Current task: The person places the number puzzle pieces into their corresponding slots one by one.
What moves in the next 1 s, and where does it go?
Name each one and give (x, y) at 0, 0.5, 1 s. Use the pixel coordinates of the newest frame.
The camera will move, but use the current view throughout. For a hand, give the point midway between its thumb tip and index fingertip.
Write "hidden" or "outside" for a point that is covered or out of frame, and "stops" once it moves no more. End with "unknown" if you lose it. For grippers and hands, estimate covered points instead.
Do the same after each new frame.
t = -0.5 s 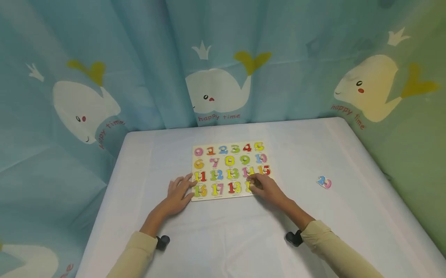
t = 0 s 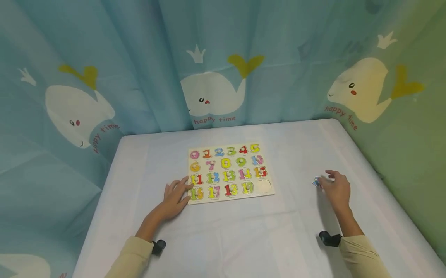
blue and pink number 20 puzzle piece: (298, 183) (277, 184) (262, 185)

